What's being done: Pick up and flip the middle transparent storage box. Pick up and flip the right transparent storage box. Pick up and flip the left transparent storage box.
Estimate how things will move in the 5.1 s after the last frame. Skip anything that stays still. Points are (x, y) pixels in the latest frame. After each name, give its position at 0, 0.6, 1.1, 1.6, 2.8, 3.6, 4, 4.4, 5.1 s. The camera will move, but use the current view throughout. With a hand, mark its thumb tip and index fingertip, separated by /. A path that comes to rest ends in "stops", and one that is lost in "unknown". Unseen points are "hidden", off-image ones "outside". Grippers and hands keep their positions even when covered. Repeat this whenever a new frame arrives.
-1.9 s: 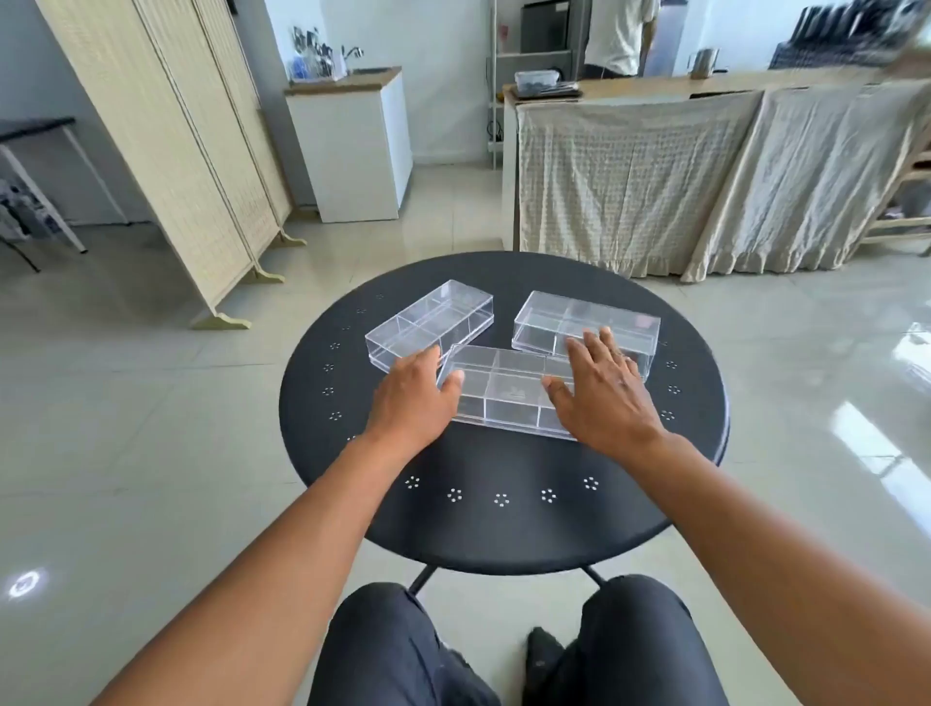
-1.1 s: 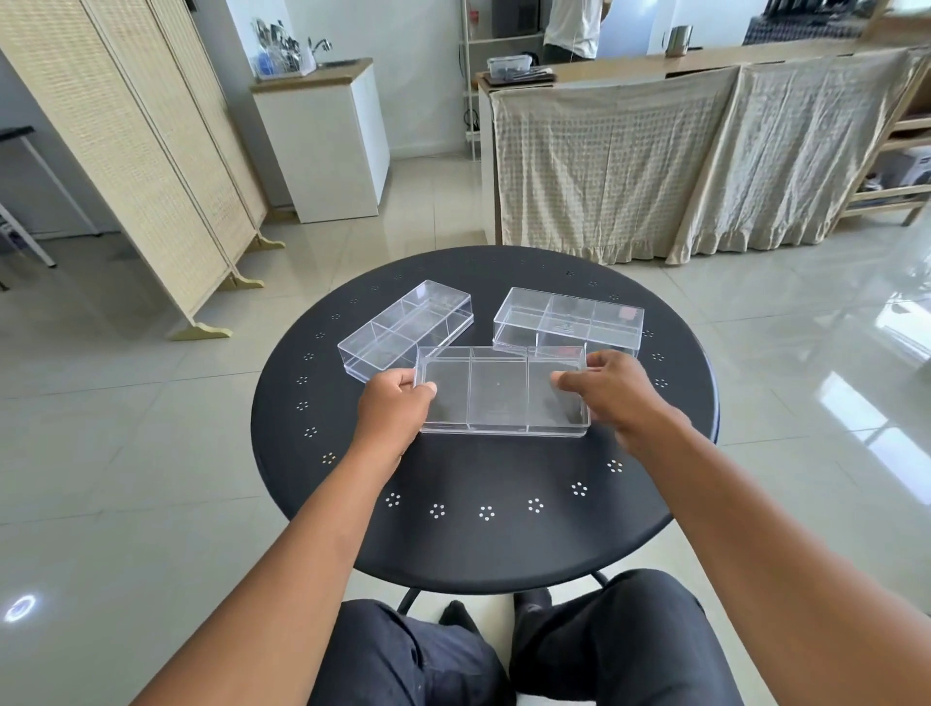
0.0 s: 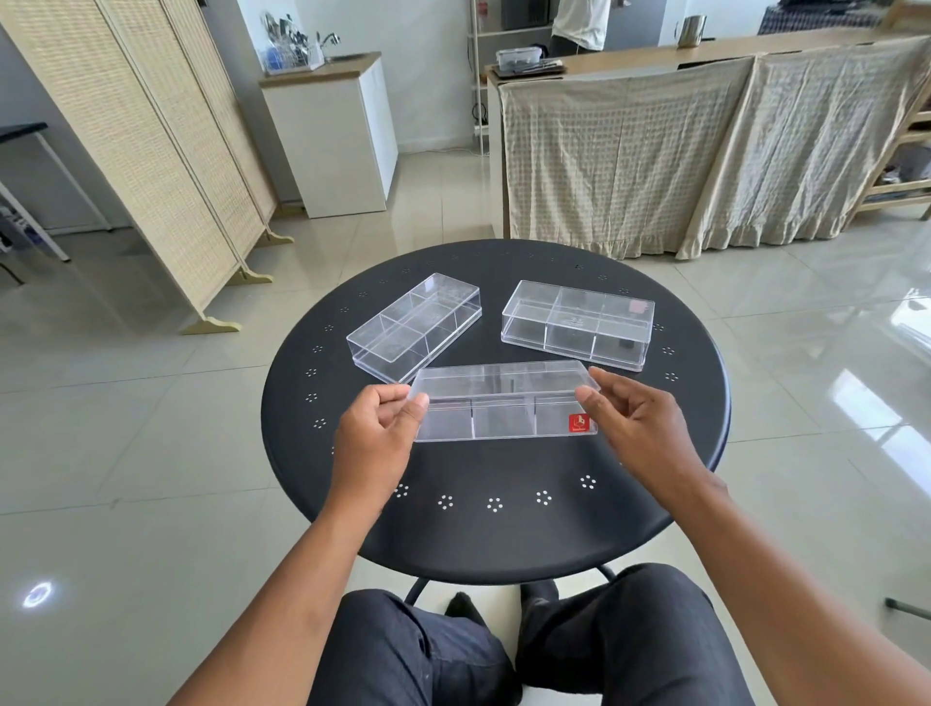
clear plastic compartment box: (577, 323) (577, 323) (581, 319) (578, 318) (591, 309) (586, 317) stops
clear plastic compartment box: (415, 326) (415, 326) (415, 326) (415, 326) (415, 326) (415, 326) (413, 325) (405, 331) (390, 300)
left hand: (427, 396)/(412, 395) (439, 371)/(434, 346) (506, 303)/(504, 312) (515, 296)/(514, 300) (536, 306)/(518, 301) (442, 294)/(449, 300) (382, 337)/(360, 363) (340, 335)/(341, 360) (331, 318)/(328, 298)
right hand: (581, 392)/(582, 369) (601, 389)/(614, 366) (644, 305)/(664, 336) (630, 322)/(645, 320) (665, 302)/(664, 299) (588, 282)/(595, 263) (462, 281)/(476, 277) (440, 289)/(461, 308) (453, 303)/(457, 275)

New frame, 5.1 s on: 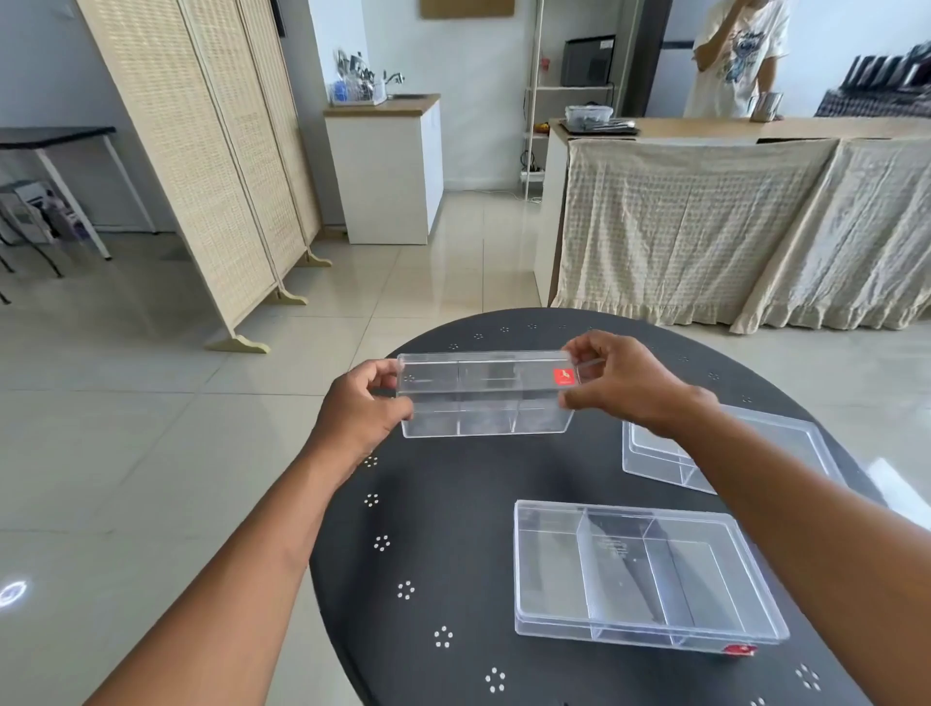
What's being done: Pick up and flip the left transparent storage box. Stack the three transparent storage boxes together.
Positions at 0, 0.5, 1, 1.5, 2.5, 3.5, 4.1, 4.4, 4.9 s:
clear plastic compartment box: (640, 576) (640, 576) (640, 576) (640, 576) (640, 576) (630, 573) (544, 468) (475, 403) (469, 396)
clear plastic compartment box: (484, 393) (492, 409) (495, 442) (487, 365) (476, 346) stops
left hand: (414, 411)/(409, 380) (426, 444)/(410, 388) (410, 446)/(413, 429) (410, 362)/(417, 373) (395, 334)/(391, 344) (517, 548)/(507, 562) (433, 456)/(441, 479) (390, 383)/(394, 405) (401, 380)/(402, 392)
right hand: (562, 407)/(566, 369) (552, 443)/(569, 393) (567, 434)/(580, 419) (557, 354)/(554, 358) (548, 325)/(558, 337) (748, 541)/(778, 585) (651, 447)/(672, 489) (567, 388)/(580, 415) (538, 380)/(547, 408)

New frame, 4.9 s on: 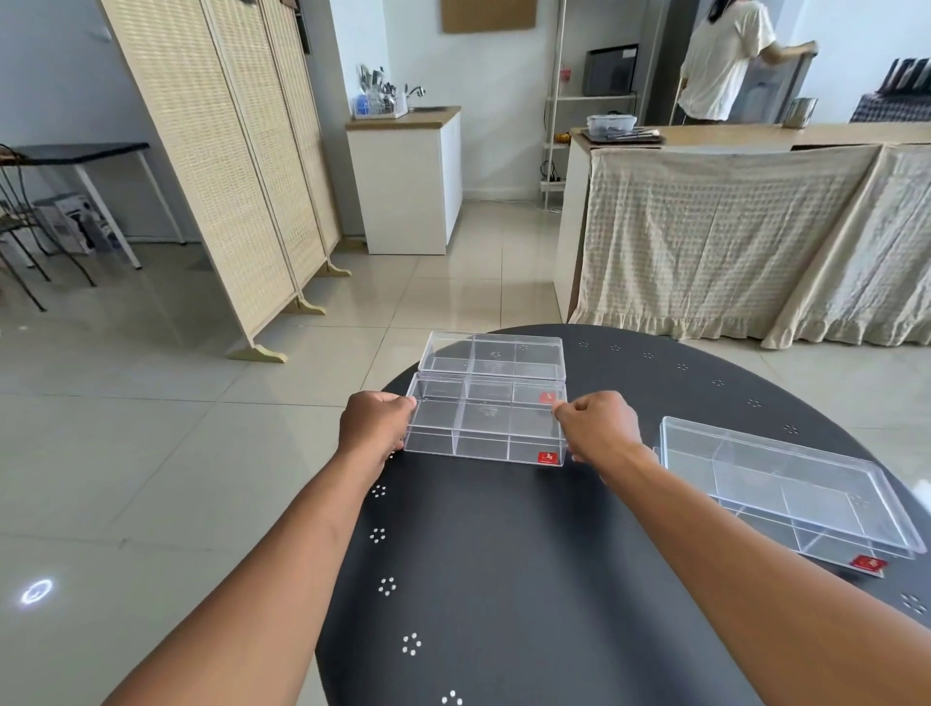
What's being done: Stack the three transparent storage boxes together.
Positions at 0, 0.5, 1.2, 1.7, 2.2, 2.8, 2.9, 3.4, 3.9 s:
clear plastic compartment box: (778, 492) (778, 492) (778, 492) (773, 491) (694, 466) (465, 495) (465, 492) (472, 483) (472, 481)
left hand: (412, 402)/(413, 414) (410, 395)/(414, 411) (531, 392)/(539, 394) (680, 467)/(665, 484) (580, 458)/(561, 492) (365, 486)/(363, 514) (370, 481)/(369, 502) (381, 465)/(378, 487) (380, 460)/(385, 486)
right hand: (560, 405)/(570, 436) (553, 397)/(571, 437) (734, 393)/(756, 431) (928, 508)/outside (850, 480)/(840, 533) (573, 493)/(589, 539) (567, 489)/(585, 533) (564, 476)/(566, 518) (565, 476)/(565, 521)

